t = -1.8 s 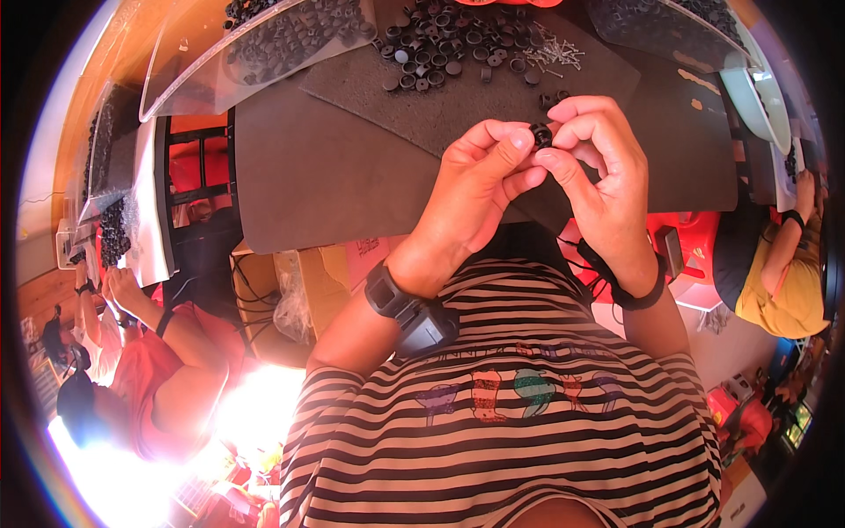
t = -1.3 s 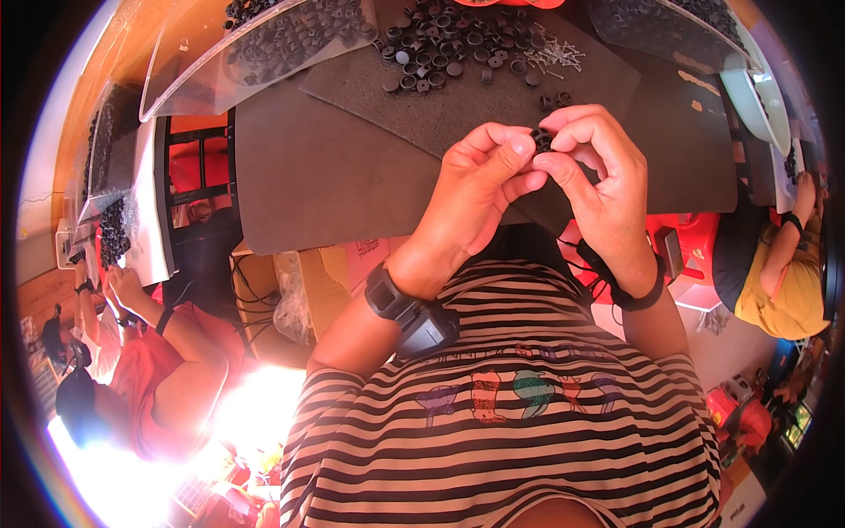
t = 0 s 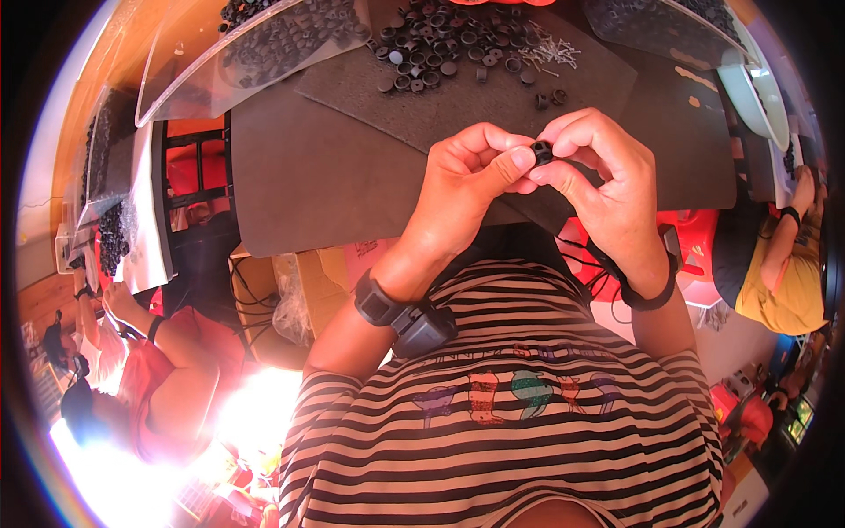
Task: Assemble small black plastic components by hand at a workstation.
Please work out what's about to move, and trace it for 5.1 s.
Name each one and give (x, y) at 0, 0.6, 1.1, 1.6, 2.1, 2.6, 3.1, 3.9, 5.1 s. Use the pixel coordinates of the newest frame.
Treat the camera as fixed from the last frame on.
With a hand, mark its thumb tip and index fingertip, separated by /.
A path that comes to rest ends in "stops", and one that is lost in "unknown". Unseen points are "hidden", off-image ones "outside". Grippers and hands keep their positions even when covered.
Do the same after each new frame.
black plastic cap assembly: (541, 153) (545, 151) (548, 149) (554, 164) (557, 164) (574, 164) outside hidden hidden
left hand: (521, 152)/(529, 144) (528, 148)/(533, 147) (533, 144)/(536, 148) (532, 150)/(540, 151) (534, 152)/(544, 154) (560, 162)/(556, 149) outside (458, 72)/(453, 62) (499, 117)/(505, 103)
right hand: (540, 163)/(565, 155) (545, 164)/(572, 155) (545, 159)/(570, 147) (551, 175)/(573, 151) (556, 171)/(575, 147) (566, 173)/(592, 150) (608, 141)/(621, 106) (624, 135)/(620, 122) (598, 108)/(595, 105)

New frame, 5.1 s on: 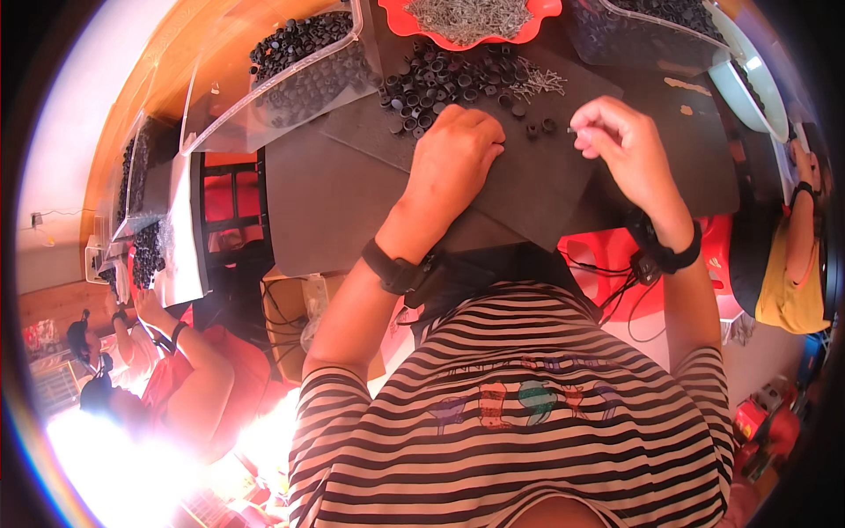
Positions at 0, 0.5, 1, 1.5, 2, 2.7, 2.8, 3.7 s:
small black plastic disc: hidden (522, 166) (522, 174) (531, 196) (574, 167) (595, 151) (585, 154) (552, 169)
round black plastic cap: (548, 127) (548, 127) (548, 127) (548, 127) (548, 127) (540, 134) (538, 155) (521, 170)
small metal pin: (572, 131) (532, 169) hidden hidden hidden (596, 145) (582, 151) (540, 165)
left hand: (498, 148)/(501, 135) (522, 180)/(516, 148) (524, 185)/(522, 159) (537, 203)/(529, 168) (569, 176)/(578, 148) (545, 148)/(545, 134) (540, 165)/(538, 146) (520, 183)/(518, 157)
right hand: (585, 131)/(582, 129) (545, 169)/(543, 164) (541, 175)/(544, 171) (541, 200)/(544, 189) (581, 160)/(576, 144) (602, 152)/(592, 138) (594, 155)/(585, 141) (557, 177)/(553, 165)

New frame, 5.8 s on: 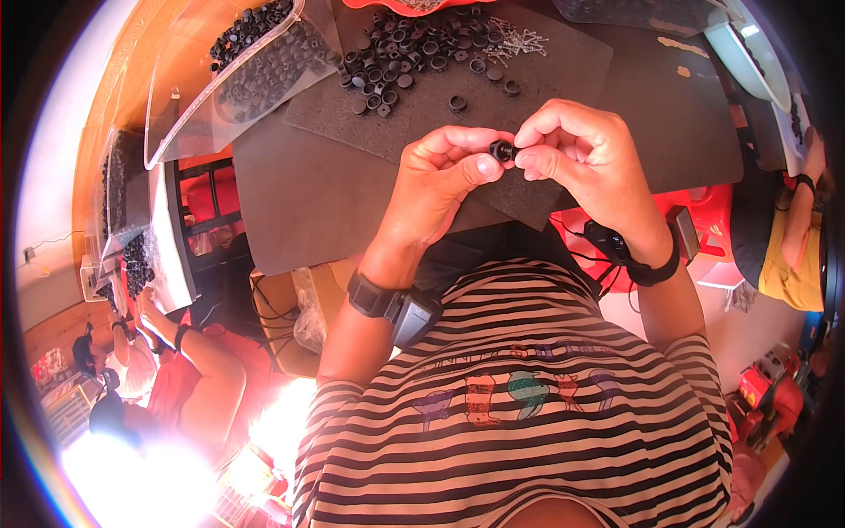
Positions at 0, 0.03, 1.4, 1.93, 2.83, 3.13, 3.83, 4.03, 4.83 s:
small black plastic disc: (515, 153) (515, 153) (518, 159) (520, 159) (525, 164) (529, 161) (533, 162) (533, 163) (527, 178)
round black plastic cap: (500, 150) (500, 151) (511, 158) (514, 160) (520, 165) (524, 160) (528, 163) (528, 164) (522, 174)
left hand: (489, 164)/(492, 135) (489, 164)/(491, 135) (505, 170)/(504, 146) (505, 168)/(509, 149) (508, 171)/(518, 150) (512, 163)/(519, 141) (516, 171)/(519, 151) (514, 171)/(517, 150) (509, 190)/(505, 136)
right hand: (524, 151)/(525, 146) (524, 151)/(525, 146) (526, 153)/(537, 154) (530, 156)/(538, 152) (529, 170)/(531, 143) (531, 167)/(526, 120) (538, 169)/(544, 151) (531, 175)/(542, 148) (514, 195)/(527, 159)

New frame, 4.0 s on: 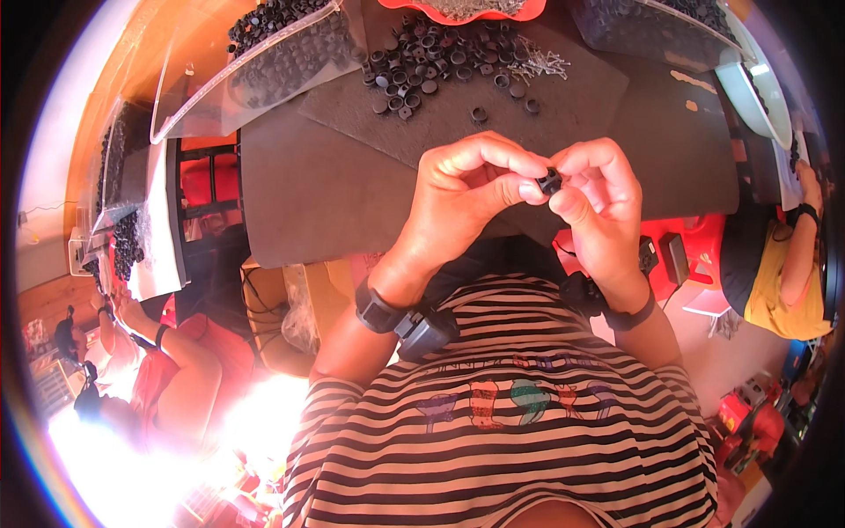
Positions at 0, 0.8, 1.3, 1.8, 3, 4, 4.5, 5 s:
small black plastic disc: hidden hidden hidden hidden hidden (490, 135) (529, 153) (538, 163)
small metal pin: hidden hidden hidden hidden hidden (554, 69) (546, 152) (543, 161)
left hand: (533, 186)/(539, 167) (529, 204)/(532, 152) (530, 207)/(536, 158) (531, 204)/(538, 145) (395, 132)/(392, 115) (486, 142)/(484, 113) (527, 165)/(522, 130) (535, 173)/(528, 134)
right hand: (550, 192)/(562, 168) (536, 209)/(552, 177) (540, 205)/(561, 183) (539, 197)/(559, 155) (584, 149)/(579, 149) (571, 79)/(571, 73) (558, 148)/(560, 140) (555, 160)/(555, 159)

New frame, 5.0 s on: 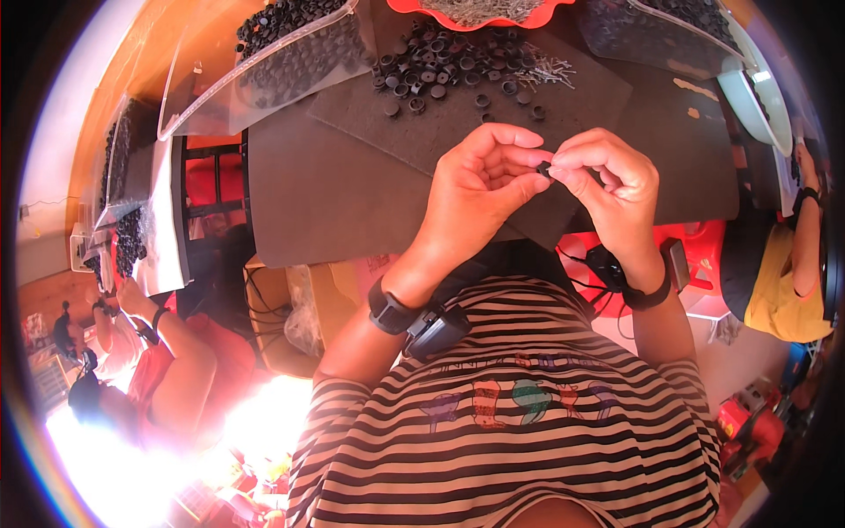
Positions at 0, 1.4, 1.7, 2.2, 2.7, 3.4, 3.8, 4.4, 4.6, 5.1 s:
round black plastic cap: (487, 119) (499, 136) (526, 157) (528, 164) (536, 157) (530, 154) (529, 156) (536, 166) (539, 168) (544, 177)
small black plastic disc: (544, 169) (580, 159) (560, 168) (544, 165) (542, 159) (548, 160) (544, 160) (541, 171) (542, 174) (545, 183)
small metal pin: (549, 166) (581, 152) (552, 170) (537, 159) (538, 158) (538, 156) (535, 157) hidden hidden hidden
left hand: (541, 179)/(534, 140) (490, 139)/(491, 125) (524, 171)/(530, 147) (521, 176)/(525, 139) (525, 168)/(540, 115) (514, 161)/(517, 136) (514, 166)/(512, 139) (519, 174)/(521, 149) (524, 175)/(523, 156) (528, 183)/(530, 169)
right hand: (561, 166)/(561, 164) (590, 160)/(587, 151) (569, 174)/(566, 160) (546, 177)/(547, 158) (542, 170)/(545, 148) (552, 170)/(557, 154) (546, 168)/(555, 157) (544, 179)/(556, 163) (542, 184)/(557, 170) (544, 190)/(563, 170)

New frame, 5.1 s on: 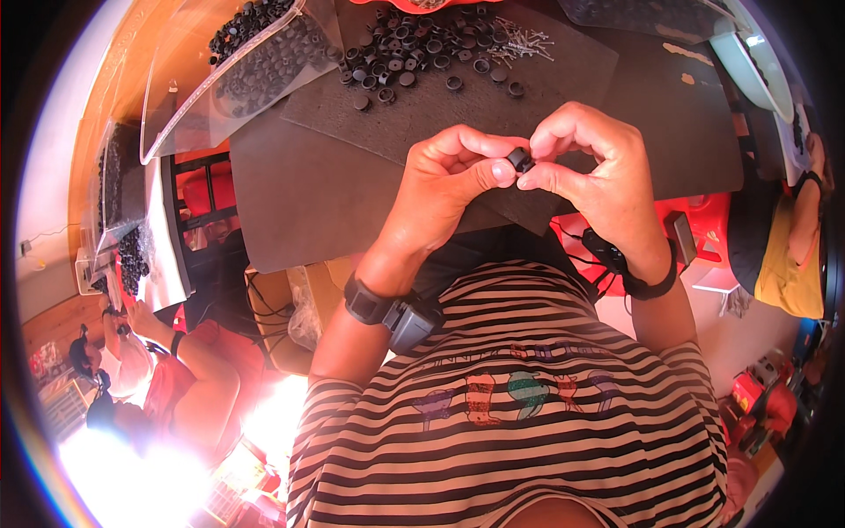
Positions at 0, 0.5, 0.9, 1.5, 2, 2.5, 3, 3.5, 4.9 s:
round black plastic cap: (519, 160) (522, 168) (525, 176) (531, 176) (539, 184) (546, 178) (551, 171) (554, 188) (533, 183)
small black plastic disc: (526, 165) (524, 174) (526, 180) hidden hidden hidden hidden (558, 194) (545, 185)
left hand: (506, 167)/(508, 151) (501, 172)/(508, 153) (503, 171)/(512, 155) (513, 196)/(519, 164) (533, 216)/(537, 174) (538, 208)/(534, 152) (542, 203)/(543, 153) (537, 184)/(546, 156) (524, 197)/(524, 164)
right hand: (525, 174)/(543, 150) (527, 183)/(535, 151) (531, 186)/(539, 161) (535, 191)/(554, 171) (543, 196)/(559, 181) (550, 191)/(567, 177) (553, 184)/(575, 176) (554, 202)/(574, 187) (545, 195)/(556, 179)

